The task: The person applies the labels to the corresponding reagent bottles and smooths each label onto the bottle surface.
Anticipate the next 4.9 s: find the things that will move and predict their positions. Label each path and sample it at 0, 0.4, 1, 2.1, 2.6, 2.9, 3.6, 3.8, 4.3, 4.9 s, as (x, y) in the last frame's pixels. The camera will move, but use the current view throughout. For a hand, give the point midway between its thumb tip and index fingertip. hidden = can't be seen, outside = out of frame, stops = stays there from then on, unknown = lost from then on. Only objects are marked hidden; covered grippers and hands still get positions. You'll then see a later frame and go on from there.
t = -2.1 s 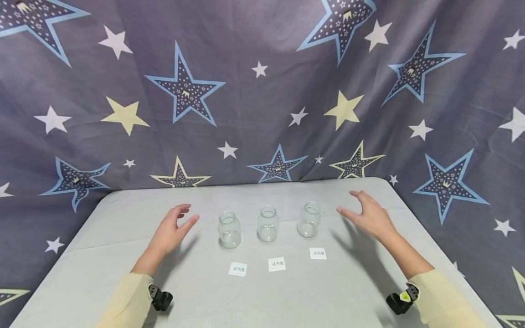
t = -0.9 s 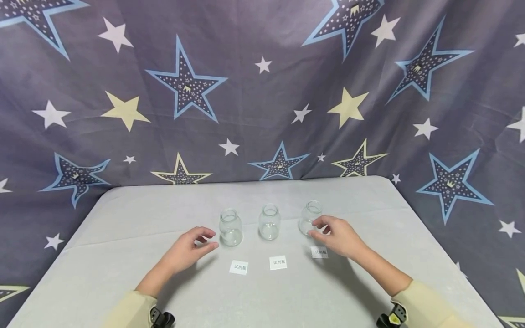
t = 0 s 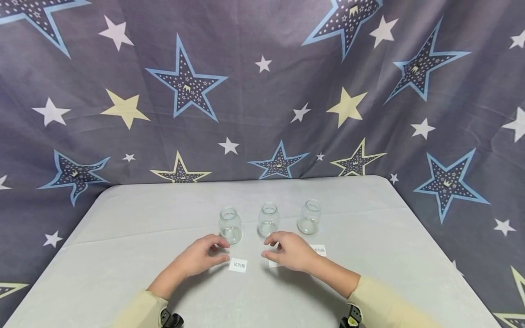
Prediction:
white printed sticker label: (238, 265) (238, 265) (239, 265) (237, 265) (239, 266) (239, 265) (240, 261) (240, 259) (237, 253) (237, 258)
left hand: (225, 251) (227, 258) (228, 263) (227, 263) (226, 264) (227, 264) (225, 262) (225, 262) (226, 257) (230, 257)
right hand: (259, 248) (246, 257) (239, 266) (239, 265) (237, 267) (238, 266) (240, 261) (240, 260) (235, 254) (233, 259)

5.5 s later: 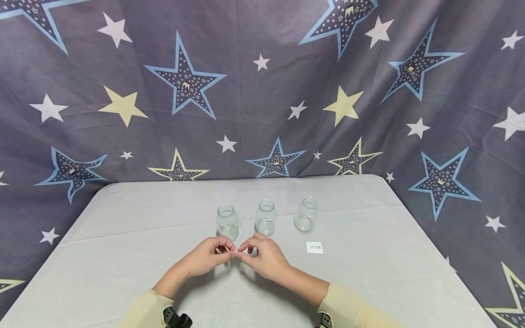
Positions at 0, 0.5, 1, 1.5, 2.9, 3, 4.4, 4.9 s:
white printed sticker label: (236, 253) (239, 253) (241, 251) (244, 245) (253, 240) (253, 240) (247, 243) (243, 243)
glossy label backing paper: hidden hidden hidden (237, 250) (234, 262) stops
left hand: (230, 253) (231, 253) (229, 253) (228, 253) (219, 266) (218, 266) (238, 241) (238, 239)
right hand: (233, 253) (238, 251) (242, 248) (247, 245) (257, 239) (257, 240) (246, 243) (241, 245)

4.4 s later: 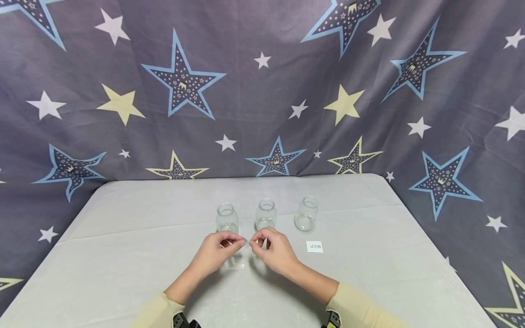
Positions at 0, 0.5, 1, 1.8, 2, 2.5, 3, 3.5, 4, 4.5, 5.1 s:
white printed sticker label: (248, 242) (244, 243) (247, 239) (242, 242) (239, 240) (232, 237) (229, 234) stops
left hand: (239, 241) (238, 239) (237, 243) (230, 242) (228, 242) (220, 240) (218, 237) (217, 235) (217, 235) (215, 234) (213, 223)
right hand: (247, 243) (242, 245) (242, 247) (244, 240) (242, 239) (234, 238) (232, 235) (231, 232) (231, 231) (232, 231) (229, 223)

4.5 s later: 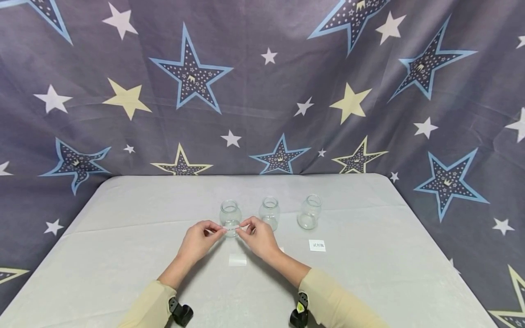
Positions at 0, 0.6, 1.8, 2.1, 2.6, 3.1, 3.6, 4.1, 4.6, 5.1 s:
left hand: (218, 230) (216, 219) (217, 222) (218, 220) (218, 219) (214, 227) (229, 237) (249, 243) (265, 249) (266, 255)
right hand: (235, 228) (232, 220) (235, 220) (235, 219) (236, 218) (241, 223) (250, 231) (266, 240) (275, 248) (275, 253)

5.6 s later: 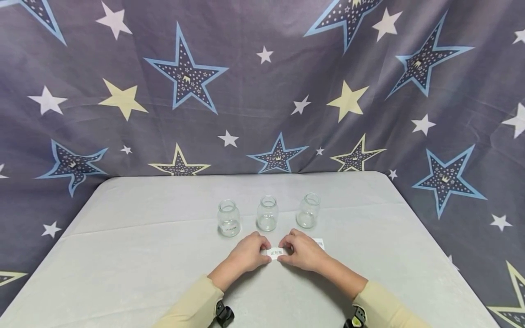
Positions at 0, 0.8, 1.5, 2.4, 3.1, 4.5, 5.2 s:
white printed sticker label: (276, 252) (279, 244) (278, 241) (275, 245) (276, 248) (281, 236) (287, 230)
right hand: (274, 253) (278, 246) (277, 239) (271, 245) (270, 246) (283, 235) (288, 230)

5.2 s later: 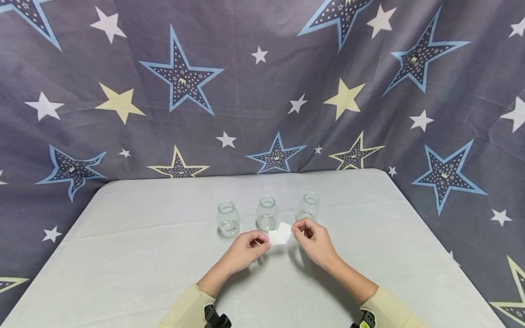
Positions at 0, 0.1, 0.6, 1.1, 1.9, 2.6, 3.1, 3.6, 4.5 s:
white printed sticker label: (285, 230) (285, 230) (292, 228) (294, 226) (289, 229) (288, 232) (288, 232) (281, 235) (275, 236)
glossy label backing paper: (276, 238) (277, 238) (279, 241) (279, 246) (277, 250) stops
left hand: (265, 244) (265, 244) (265, 247) (267, 252) (263, 257) (261, 257) (262, 245) (270, 236) (267, 231)
right hand: (288, 229) (289, 229) (295, 227) (298, 224) (293, 228) (292, 230) (290, 230) (283, 231) (275, 238)

